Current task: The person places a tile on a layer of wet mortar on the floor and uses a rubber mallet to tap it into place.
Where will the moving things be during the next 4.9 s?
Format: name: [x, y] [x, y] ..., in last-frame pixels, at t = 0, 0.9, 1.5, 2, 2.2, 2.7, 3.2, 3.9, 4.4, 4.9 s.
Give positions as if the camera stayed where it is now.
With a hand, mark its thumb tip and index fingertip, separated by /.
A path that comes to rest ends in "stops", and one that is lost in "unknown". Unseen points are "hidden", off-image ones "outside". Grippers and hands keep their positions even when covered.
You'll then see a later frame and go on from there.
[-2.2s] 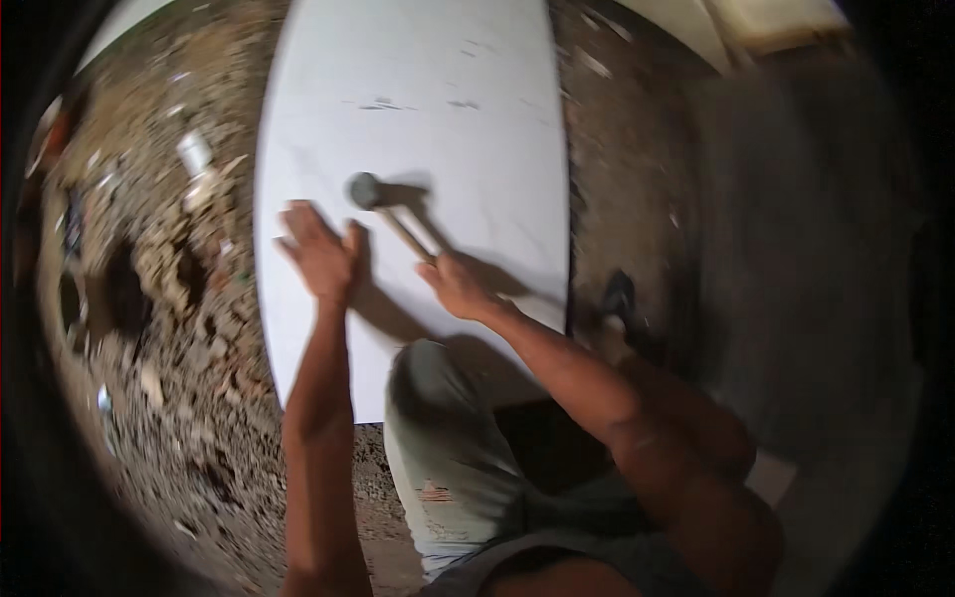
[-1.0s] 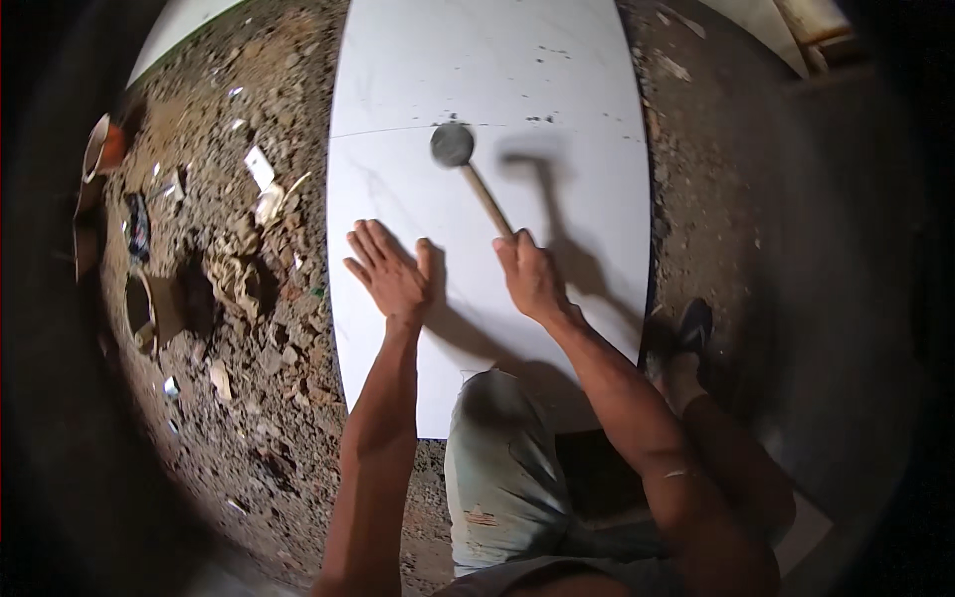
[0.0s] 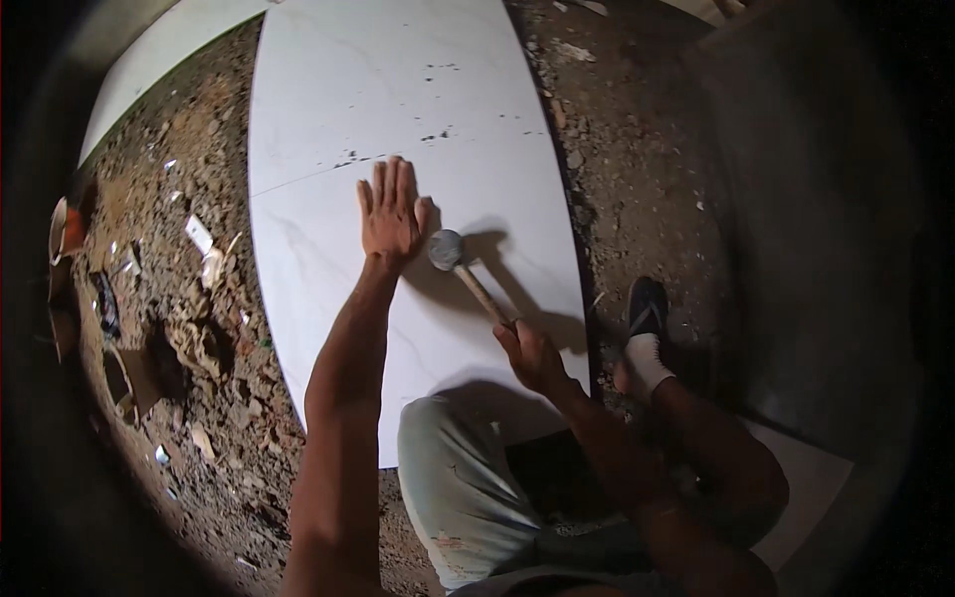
rubber mallet with wooden handle: [463, 273] [468, 251] [479, 298] [483, 295] [493, 327] [480, 276] [492, 206] [472, 197] [493, 195] [500, 217]
right hand: [495, 329]/[509, 331] [497, 318]/[513, 319] [507, 350]/[523, 354] [507, 344]/[522, 349] [511, 356]/[528, 359] [501, 349]/[512, 347] [500, 275]/[512, 284] [486, 243]/[500, 253] [499, 246]/[515, 255] [516, 262]/[527, 275]

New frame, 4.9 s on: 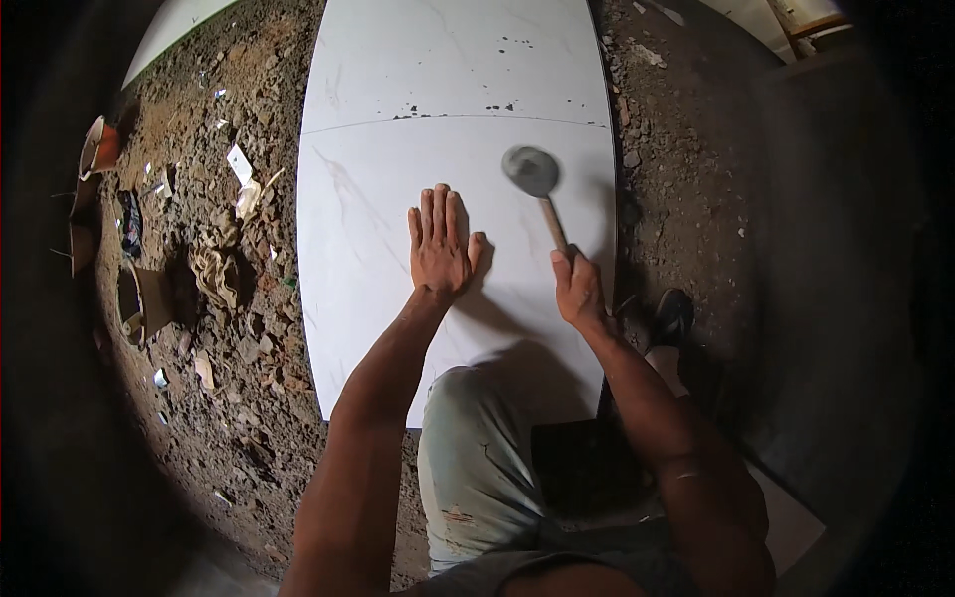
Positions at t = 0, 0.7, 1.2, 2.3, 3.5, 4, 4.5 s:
rubber mallet with wooden handle: [543, 200] [532, 177] [435, 115] [620, 264] [562, 201] [434, 151] [410, 144]
left hand: [476, 231]/[449, 190] [472, 230]/[443, 189] [477, 227]/[445, 187] [434, 132]/[386, 104] [378, 135]/[360, 108] [369, 135]/[354, 110] [367, 133]/[353, 107]
right hand: [551, 246]/[560, 262] [541, 239]/[548, 256] [476, 172]/[495, 189] [622, 326]/[626, 331] [579, 273]/[581, 279] [469, 207]/[488, 214] [456, 214]/[480, 222]

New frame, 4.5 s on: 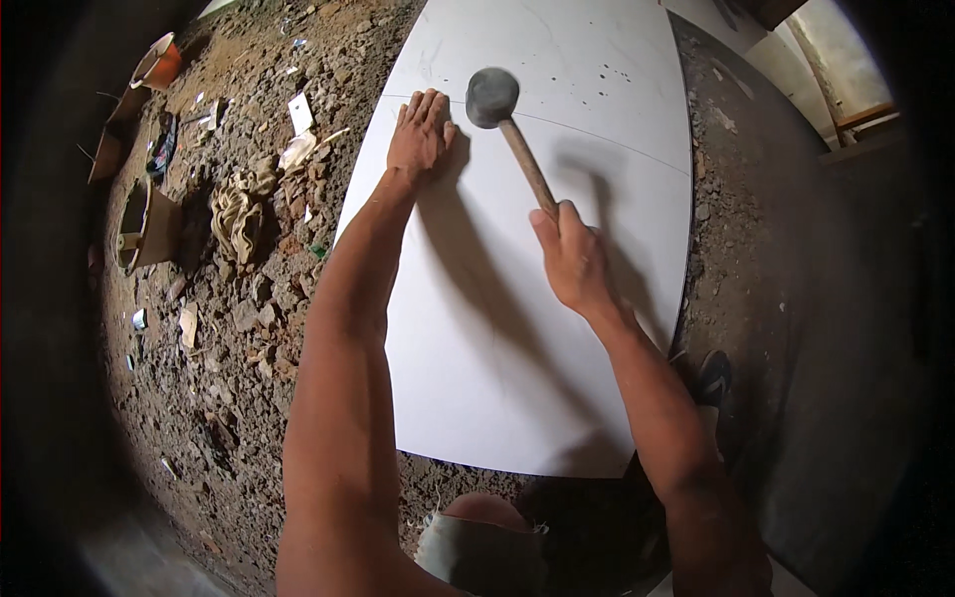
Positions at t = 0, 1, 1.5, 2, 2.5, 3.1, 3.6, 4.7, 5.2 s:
rubber mallet with wooden handle: [507, 130] [551, 138] [573, 155] [556, 184] [604, 322] [695, 310] [542, 221] [558, 276] [739, 250]
left hand: [445, 122]/[437, 92] [418, 117]/[393, 91] [417, 118]/[391, 90] [422, 116]/[394, 88] [416, 115]/[403, 86] [628, 176]/[635, 144] [408, 121]/[393, 94] [432, 123]/[416, 92] unknown
right hand: [539, 217]/[560, 234] [561, 258]/[572, 264] [575, 272]/[579, 285] [572, 289]/[583, 301] [611, 400]/[613, 409] [662, 374]/[647, 385] [571, 308]/[581, 314] [575, 368]/[581, 369] [718, 273]/[699, 285]

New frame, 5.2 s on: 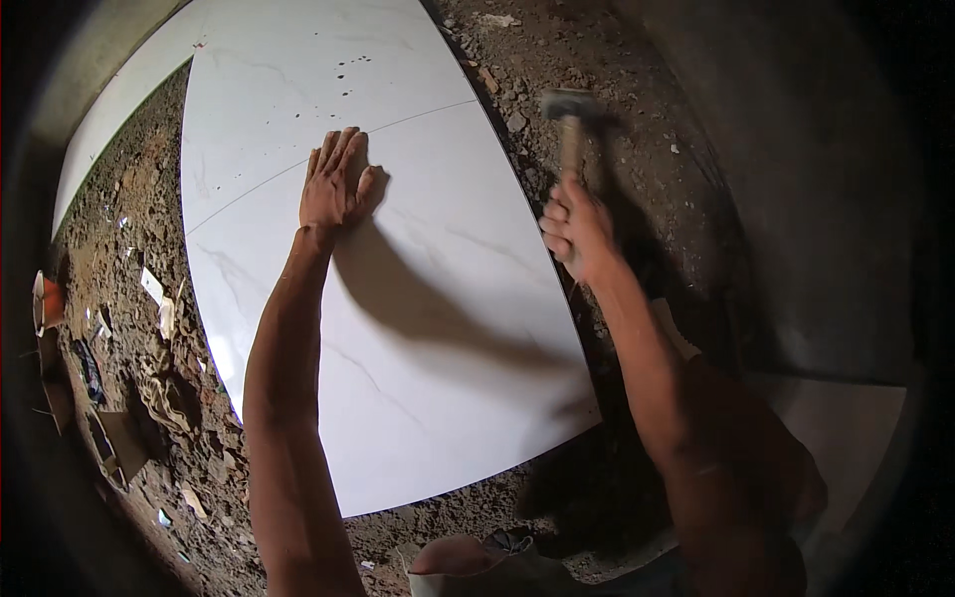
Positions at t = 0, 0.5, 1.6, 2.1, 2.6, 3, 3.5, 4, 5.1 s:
rubber mallet with wooden handle: [570, 131] [573, 129] [585, 338] [586, 334] [409, 435] [420, 403] [390, 383] [320, 381] [299, 391]
right hand: [563, 169]/[551, 195] [571, 187]/[564, 213] [603, 408]/[624, 388] [611, 411]/[617, 406] [494, 481]/[508, 462] [491, 460]/[504, 441] [463, 436]/[481, 429] [403, 428]/[424, 415] [377, 440]/[396, 421]

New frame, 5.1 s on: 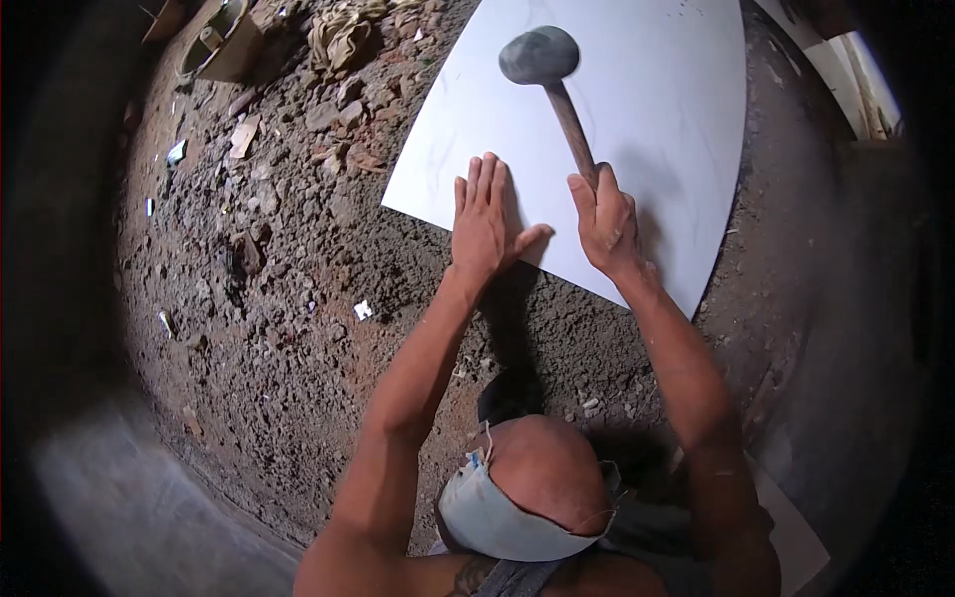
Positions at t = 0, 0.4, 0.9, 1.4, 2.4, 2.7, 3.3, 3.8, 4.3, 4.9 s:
rubber mallet with wooden handle: [555, 91] [523, 131] [600, 156] [621, 153] [625, 219] [627, 205] [655, 142] [671, 139] [664, 199] [649, 250]
right hand: [572, 174]/[586, 182] [559, 189]/[578, 192] [600, 247]/[620, 241] [616, 262]/[645, 257] [628, 292]/[646, 287] [635, 281]/[647, 286] [663, 203]/[669, 218] [668, 201]/[674, 212] [665, 265]/[672, 277] [641, 310]/[651, 317]

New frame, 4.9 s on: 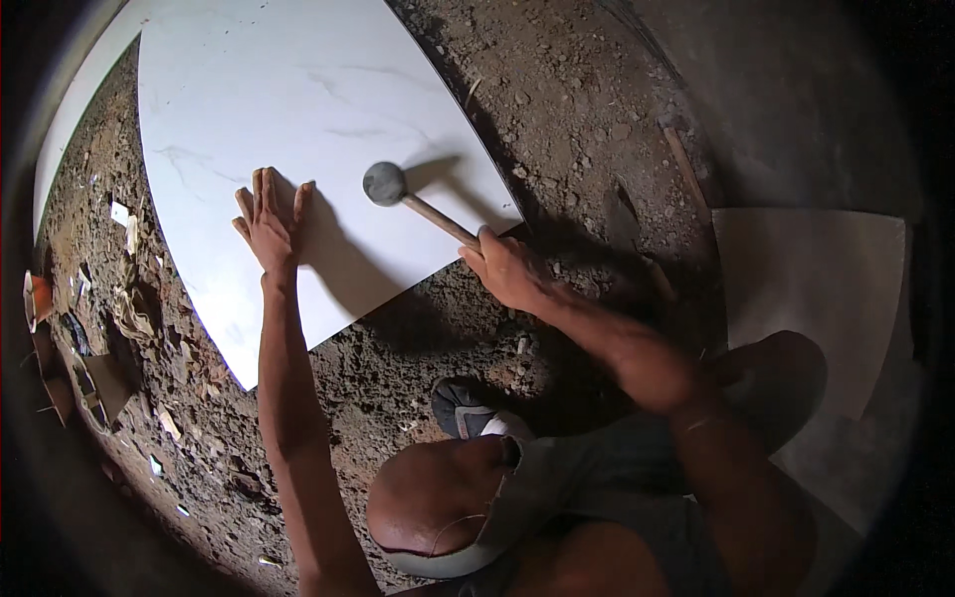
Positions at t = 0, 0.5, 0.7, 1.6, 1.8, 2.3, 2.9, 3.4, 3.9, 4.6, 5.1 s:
rubber mallet with wooden handle: [412, 201] [274, 156] [283, 144] [475, 65] [559, 100] [553, 122] [553, 122] [553, 122] [553, 122] [553, 123] [553, 100]
left hand: [302, 187]/[261, 169] [295, 215]/[252, 203] [270, 200]/[237, 189] [213, 137]/[202, 119] [232, 141]/[217, 121] [398, 172]/[383, 132] [321, 102]/[293, 78] [249, 75]/[215, 69] [250, 74]/[218, 67] [299, 148]/[273, 117] [344, 177]/[309, 144]
right hand: [459, 250]/[479, 239] [356, 206]/[381, 198] [336, 178]/[358, 172] [473, 101]/[499, 92] [568, 152]/[589, 143] [535, 272]/[545, 267] [578, 189]/[593, 161] [531, 179]/[542, 171] [552, 214]/[562, 192] [575, 201]/[589, 180] [579, 157]/[589, 167]

